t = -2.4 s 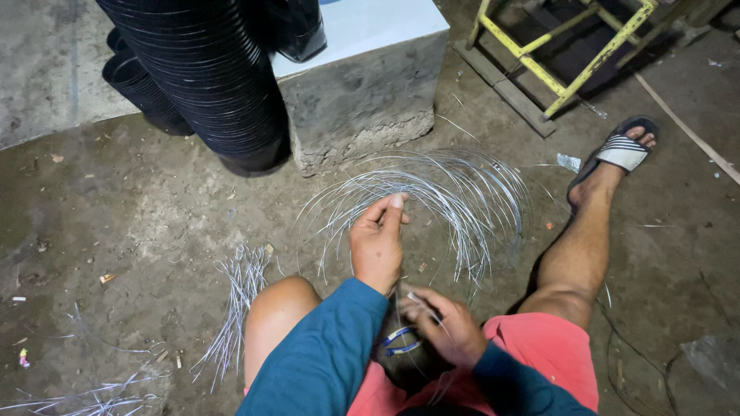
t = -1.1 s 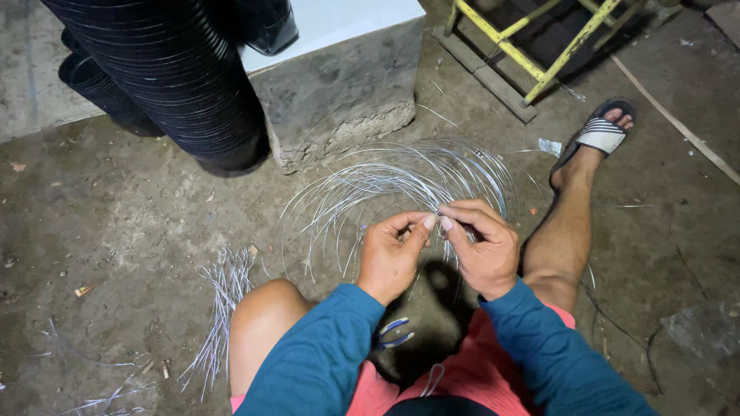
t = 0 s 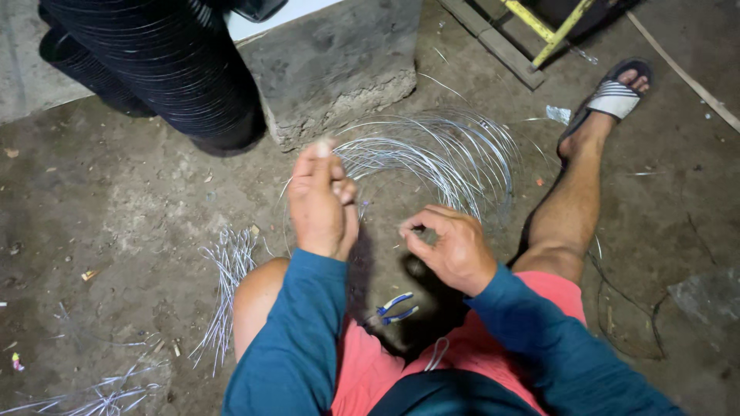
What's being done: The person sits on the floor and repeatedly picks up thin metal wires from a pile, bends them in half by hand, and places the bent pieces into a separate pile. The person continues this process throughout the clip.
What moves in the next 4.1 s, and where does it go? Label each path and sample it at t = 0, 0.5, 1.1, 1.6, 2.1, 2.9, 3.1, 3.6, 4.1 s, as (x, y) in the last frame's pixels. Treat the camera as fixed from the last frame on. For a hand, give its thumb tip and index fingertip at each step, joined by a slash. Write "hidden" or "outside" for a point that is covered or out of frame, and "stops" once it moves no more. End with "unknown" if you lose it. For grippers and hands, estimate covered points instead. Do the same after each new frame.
thin silver metal wire: (368, 222) (370, 204) (386, 200) (378, 192) (406, 158) (417, 210) (416, 209) (444, 223) (445, 201)
left hand: (322, 150)/(329, 147) (302, 151)/(311, 148) (296, 145)/(305, 142) (302, 139)/(312, 135) (464, 223)/(458, 210) (450, 216)/(450, 214) (451, 215)/(452, 215) (452, 225)/(444, 227) (457, 224)/(451, 228)
right hand: (409, 235)/(409, 229) (459, 230)/(461, 219) (483, 230)/(485, 221) (483, 227)/(478, 226) (482, 222)/(476, 221) (469, 225)/(460, 224) (467, 225)/(461, 228) (462, 230)/(460, 231) (477, 235)/(471, 222)

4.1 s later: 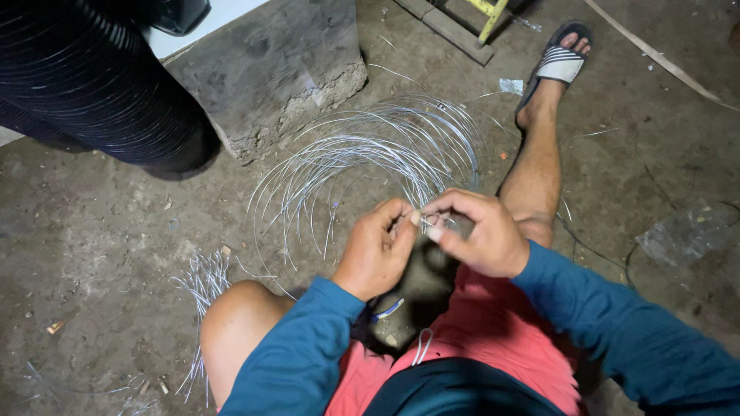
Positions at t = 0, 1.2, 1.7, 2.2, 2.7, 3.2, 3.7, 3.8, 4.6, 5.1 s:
thin silver metal wire: (399, 199) (401, 148) (409, 179) (419, 237) (449, 238) (536, 167) (255, 174) (200, 206) hidden hidden
thin silver metal wire: hidden hidden hidden hidden hidden hidden hidden hidden (475, 180) (495, 176)
left hand: (414, 220)/(409, 225) (427, 232)/(425, 230) (422, 237)/(421, 248) (428, 238)/(433, 245) (444, 249)/(450, 241) (413, 232)/(421, 219) (194, 246)/(195, 230) (166, 276)/(163, 267) (181, 301)/(135, 296) (389, 216)/(382, 187)
right hand: (436, 227)/(428, 215) (444, 233)/(437, 237) (441, 240)/(437, 233) (456, 260)/(443, 243) (472, 231)/(482, 239) (664, 89)/(648, 116) (460, 162)/(459, 164) (455, 191)/(466, 176) (481, 179)/(478, 178) (515, 181)/(510, 176)

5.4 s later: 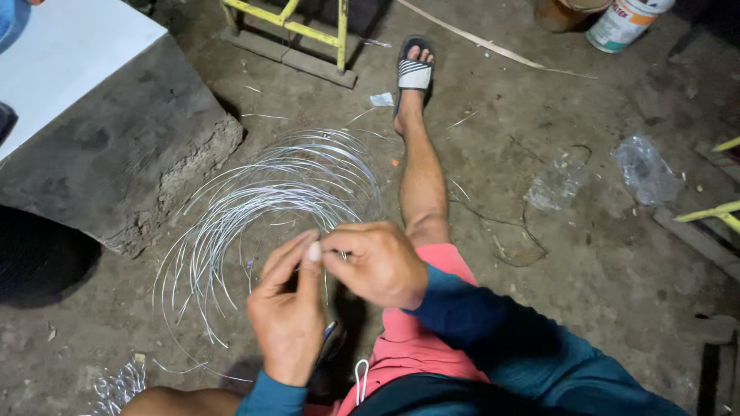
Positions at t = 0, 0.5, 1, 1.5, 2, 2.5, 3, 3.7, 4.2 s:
thin silver metal wire: (320, 245) (218, 305) (335, 249) (309, 303) (306, 270) (314, 246) (315, 243) (280, 292) (262, 295)
left hand: (319, 250)/(314, 232) outside/(9, 298) (258, 238)/(274, 228) (266, 238)/(278, 225) (281, 241)/(284, 230) (305, 254)/(301, 240) (308, 246)/(312, 240) (235, 233)/(248, 228) (175, 252)/(181, 245)
right hand: (320, 257)/(317, 250) (389, 235)/(388, 229) (370, 244)/(367, 236) (324, 283)/(313, 286) (321, 263)/(315, 247) (323, 230)/(321, 227) (320, 229)/(316, 218) (296, 298)/(288, 281) (311, 284)/(309, 277)

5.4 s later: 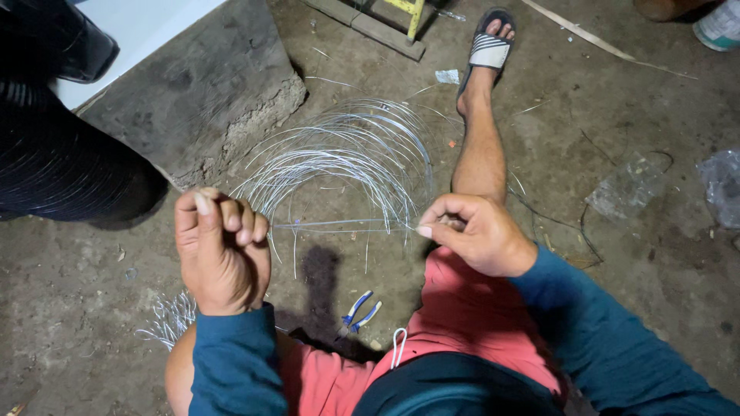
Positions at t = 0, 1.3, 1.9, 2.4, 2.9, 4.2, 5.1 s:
thin silver metal wire: (318, 225) (350, 255) (382, 232) (348, 204) (345, 232) (354, 161) hidden
left hand: (200, 198)/(210, 193) (393, 223)/(396, 221) (385, 230)/(383, 227) (352, 243)/(354, 249) (341, 238)/(340, 235) (390, 231)/(384, 232) (413, 240)/(418, 222)
right hand: (427, 232)/(425, 230) (418, 228)/(408, 228) (403, 234)/(398, 232) (398, 242)/(401, 235) (376, 236)/(370, 237) (412, 230)/(405, 232) (468, 232)/(441, 213)

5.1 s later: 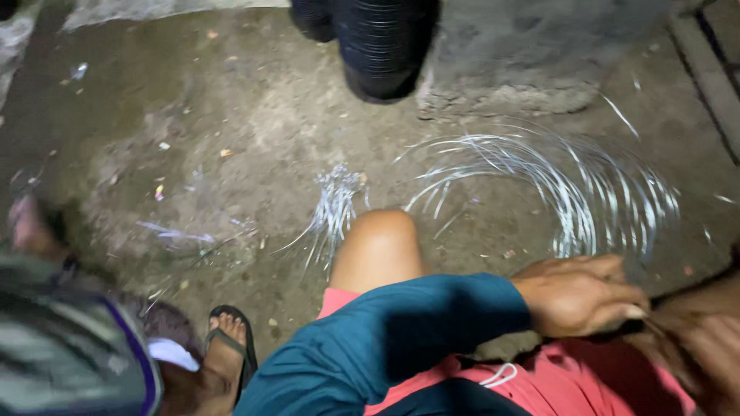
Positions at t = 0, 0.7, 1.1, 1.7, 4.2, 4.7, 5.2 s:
thin silver metal wire: hidden hidden (468, 165) (328, 211) hidden hidden hidden
thin silver metal wire: hidden hidden hidden hidden (504, 190) (526, 232) (571, 216)
left hand: (627, 320)/(643, 309) (588, 316)/(600, 305) (392, 209)/(401, 194) (319, 227)/(319, 215) (500, 198)/(512, 194) (538, 189)/(554, 180) (557, 216)/(565, 208)

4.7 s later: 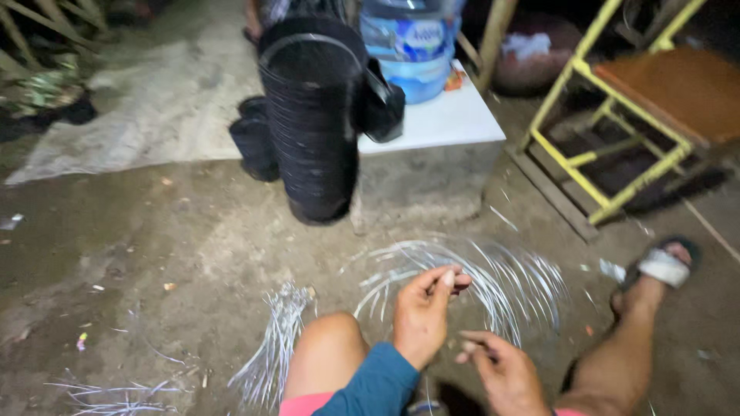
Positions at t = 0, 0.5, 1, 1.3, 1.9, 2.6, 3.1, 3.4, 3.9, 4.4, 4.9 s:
thin silver metal wire: (453, 318) (476, 296) (478, 301) (463, 302) (437, 332) (450, 321) (447, 317) (483, 310) (460, 332) (448, 332) (452, 340)
left hand: (449, 278)/(459, 272) (466, 296)/(471, 291) (471, 307)/(475, 303) (459, 293)/(467, 291) (427, 275)/(439, 273) (372, 264)/(383, 267) (394, 265)/(400, 255) (464, 315)/(458, 295) (496, 345)/(493, 333) (489, 336)/(488, 334) (495, 342)/(493, 338)
right hand: (474, 349)/(467, 338) (487, 321)/(490, 298) (484, 310)/(482, 290) (478, 323)/(478, 295) (451, 352)/(445, 349) (546, 375)/(548, 368) (527, 368)/(526, 368) (520, 349)/(520, 349) (508, 353)/(507, 351) (503, 357)/(492, 350) (502, 357)/(495, 356)

